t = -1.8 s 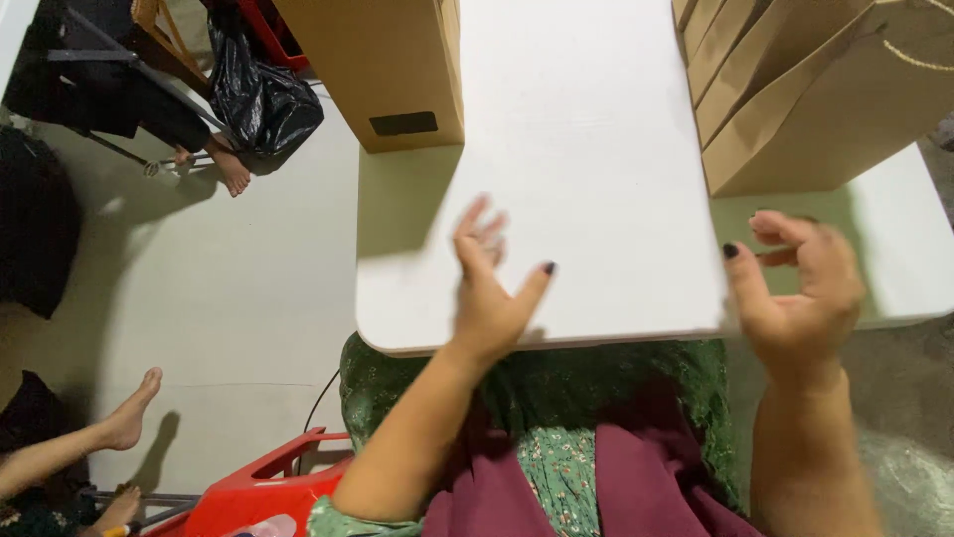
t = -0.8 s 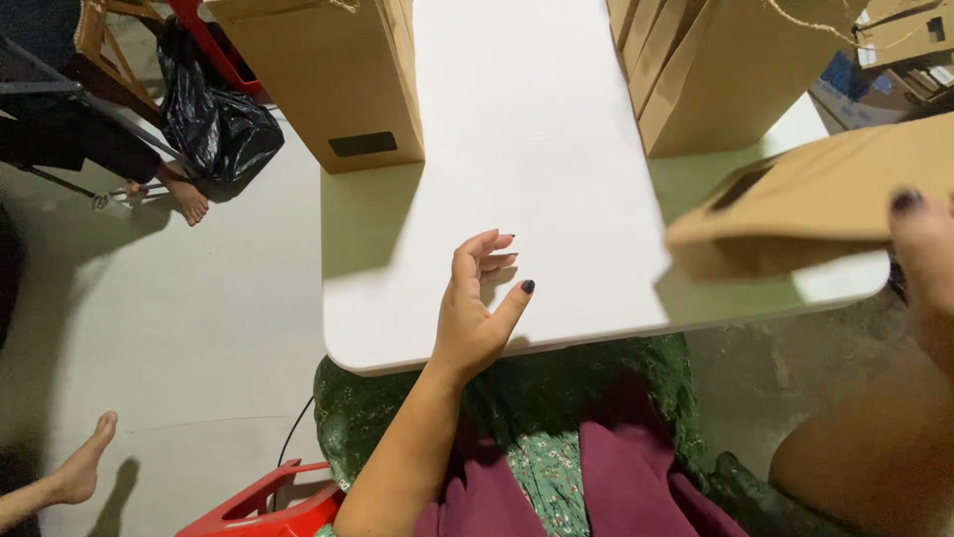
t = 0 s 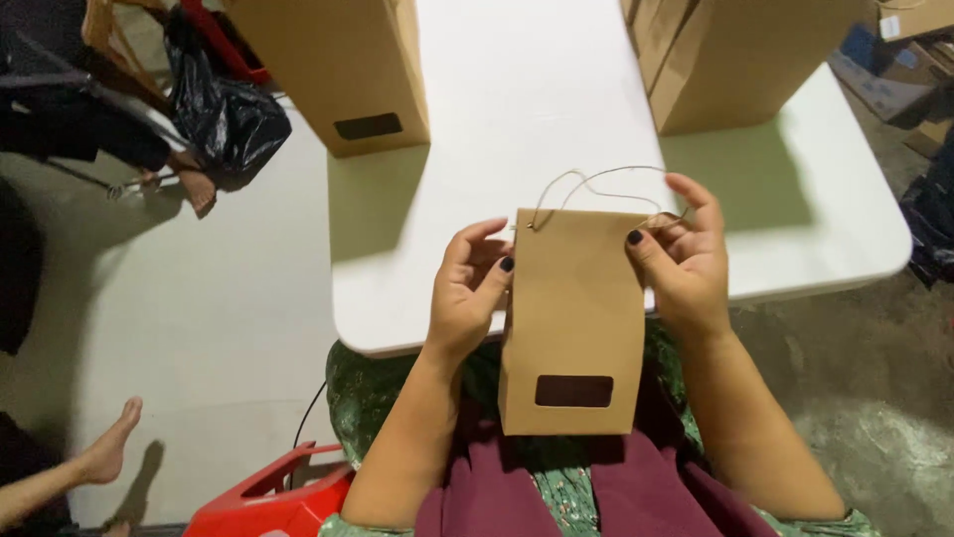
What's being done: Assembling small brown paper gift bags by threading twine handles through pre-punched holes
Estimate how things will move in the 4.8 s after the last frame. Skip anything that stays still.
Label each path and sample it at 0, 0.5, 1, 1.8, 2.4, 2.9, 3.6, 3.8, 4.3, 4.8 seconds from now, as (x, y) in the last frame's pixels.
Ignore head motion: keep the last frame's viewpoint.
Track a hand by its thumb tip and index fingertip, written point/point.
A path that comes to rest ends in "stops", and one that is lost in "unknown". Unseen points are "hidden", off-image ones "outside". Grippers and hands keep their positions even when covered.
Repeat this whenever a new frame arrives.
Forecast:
brown paper window bag with twine: (575, 321) (580, 345) (598, 338) (571, 342) (610, 370) (612, 373) (590, 374) (603, 373) (604, 399) (592, 390)
left hand: (505, 261)/(500, 225) (500, 265)/(501, 266) (401, 254)/(402, 257) (296, 287)/(282, 299) (449, 276)/(432, 259) (528, 300)/(533, 294) (522, 310)/(533, 318) (524, 303)/(530, 317) (566, 291)/(581, 280) (587, 330)/(607, 303)
right hand: (635, 236)/(677, 178) (631, 259)/(671, 187) (648, 248)/(654, 225) (642, 277)/(639, 275) (668, 281)/(662, 284) (672, 286)/(670, 285) (649, 284)/(636, 283) (663, 288)/(653, 285) (645, 285)/(633, 296) (649, 297)/(632, 290)

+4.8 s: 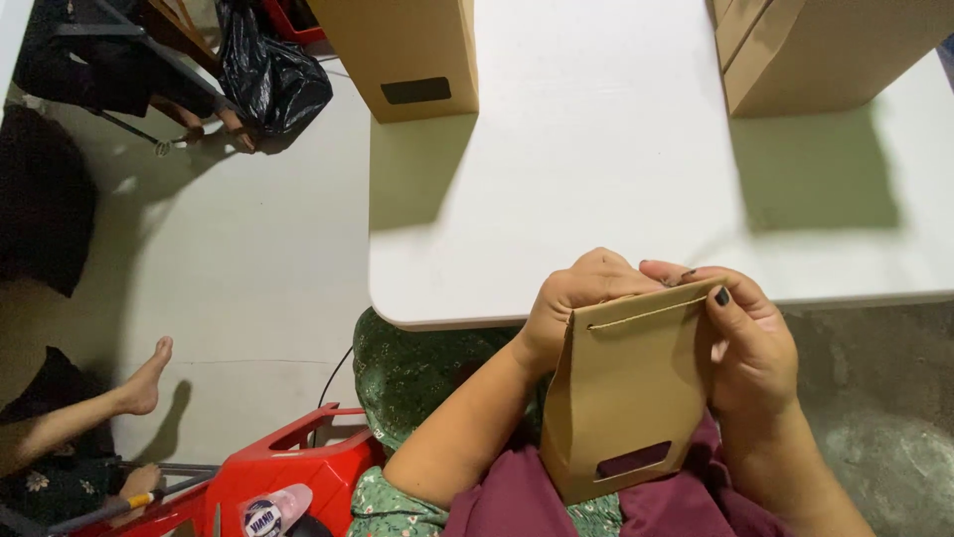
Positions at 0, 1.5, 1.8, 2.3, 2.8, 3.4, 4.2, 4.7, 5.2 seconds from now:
brown paper window bag with twine: (634, 385) (596, 367) (606, 357) (604, 358) (614, 368) (619, 359) (612, 356) (610, 360) (600, 360)
left hand: (642, 323)/(666, 296) (555, 248)/(566, 253) (560, 247)/(569, 254) (562, 246)/(571, 254) (571, 256)/(583, 264) (585, 264)/(592, 264) (610, 286)/(612, 282) (596, 288)/(607, 289) (597, 285)/(607, 287)
right hand: (710, 293)/(690, 284) (734, 302)/(763, 266) (721, 291)/(697, 267) (685, 318)/(693, 294) (715, 325)/(722, 326) (707, 291)/(710, 291) (665, 270)/(661, 270) (649, 266)/(651, 264) (649, 273)/(631, 273)

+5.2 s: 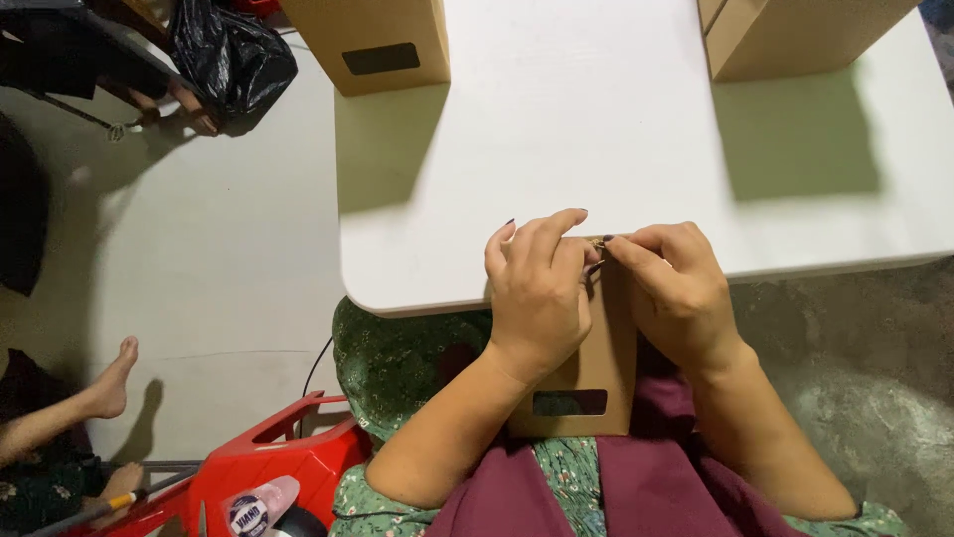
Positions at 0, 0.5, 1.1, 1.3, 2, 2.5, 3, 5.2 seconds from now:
brown paper window bag with twine: (581, 340) (580, 345) (574, 337) (572, 337) (579, 331) (563, 251) (660, 183) (339, 45)
brown paper window bag with twine: (812, 25) (812, 25) (812, 25) (812, 25) (812, 25) (812, 25) (812, 25) outside
left hand: (576, 263)/(587, 264) (576, 267)/(595, 260) (574, 256)/(573, 235) (556, 252)/(537, 213) (526, 239)/(544, 248) (462, 184)/(479, 179) (566, 286)/(536, 201) (528, 222)/(509, 180)
right hand: (629, 248)/(611, 249) (594, 285)/(616, 262) (621, 259)/(617, 266) (625, 261)/(628, 265) (659, 285)/(678, 253) (631, 332)/(645, 244) (676, 302)/(720, 228) outside

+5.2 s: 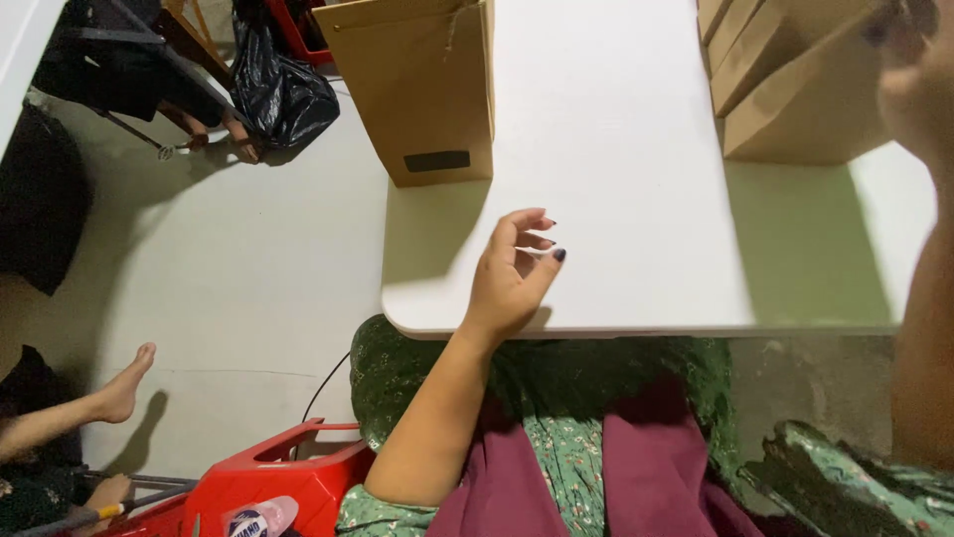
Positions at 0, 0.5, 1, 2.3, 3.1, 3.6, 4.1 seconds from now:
brown paper window bag with twine: (827, 87) (707, 378) (598, 350) (644, 396) (647, 388) (682, 381) (683, 380)
left hand: (558, 254)/(544, 217) (540, 252)/(558, 236) (558, 263)/(557, 262) (559, 318)/(557, 291) (576, 313)/(585, 301) (409, 283)/(400, 283) (389, 285)/(382, 287)
right hand: (890, 25)/outside (911, 414)/(871, 374) (706, 250)/(721, 230) (673, 333)/(668, 296) (712, 347)/(715, 313) (772, 319)/(749, 288) (769, 307)/(751, 284)

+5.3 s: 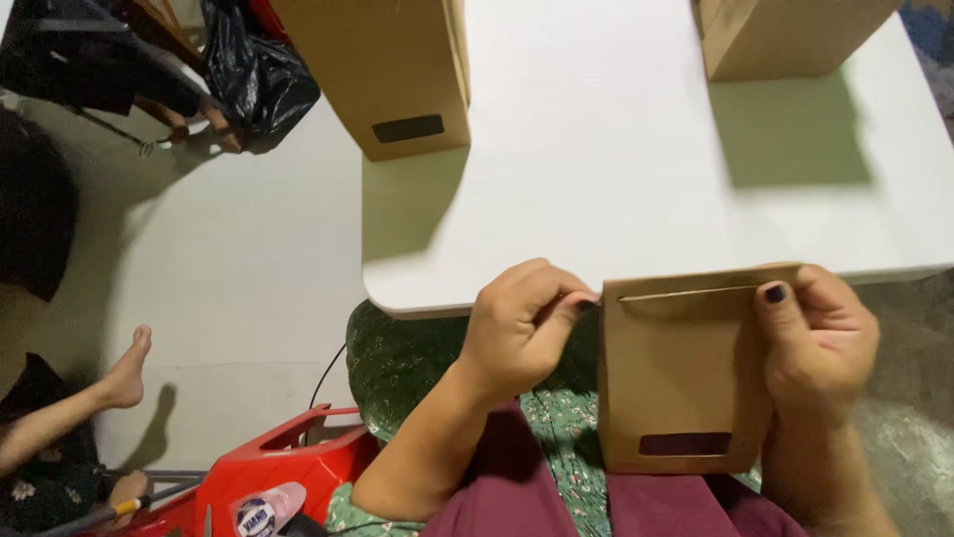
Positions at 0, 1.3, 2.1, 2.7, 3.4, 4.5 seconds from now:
brown paper window bag with twine: (690, 373) (625, 361) (610, 372) (602, 353) (603, 351) (601, 343)
left hand: (582, 295)/(591, 301) (588, 303)/(597, 272) (565, 298)/(573, 287) (568, 285)/(559, 252) (575, 277)/(566, 258) (577, 274)/(561, 223)
right hand: (768, 286)/(759, 282) (702, 320)/(696, 315) (694, 273)/(649, 289) (671, 284)/(691, 285) (694, 312)/(707, 294) (676, 261)/(663, 261)

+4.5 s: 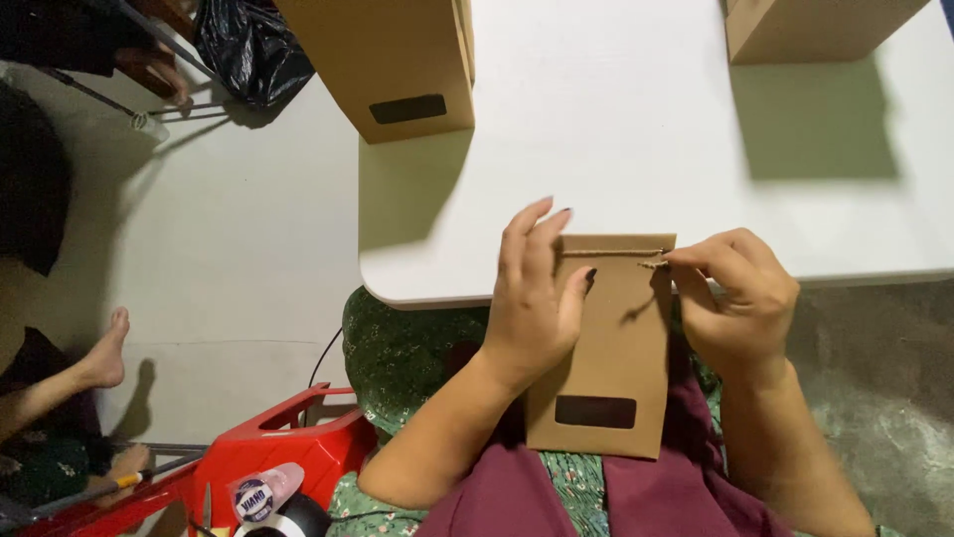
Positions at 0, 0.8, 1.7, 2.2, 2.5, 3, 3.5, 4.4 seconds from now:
brown paper window bag with twine: (604, 343) (599, 342) (591, 344) (588, 340) (587, 340) (586, 344) (592, 354) (563, 348)
left hand: (580, 271)/(565, 217) (585, 263)/(604, 260) (560, 255)/(553, 236) (563, 249)/(557, 236) (561, 249)/(555, 236) (554, 254)/(547, 242) (549, 264)/(558, 273) (477, 268)/(496, 234)
right hand: (685, 258)/(672, 258) (658, 239)/(642, 250) (643, 267)/(643, 253) (647, 259)/(655, 262) (643, 267)/(646, 265) (647, 284)/(648, 276) (668, 297)/(665, 302) (657, 455)/(644, 351)

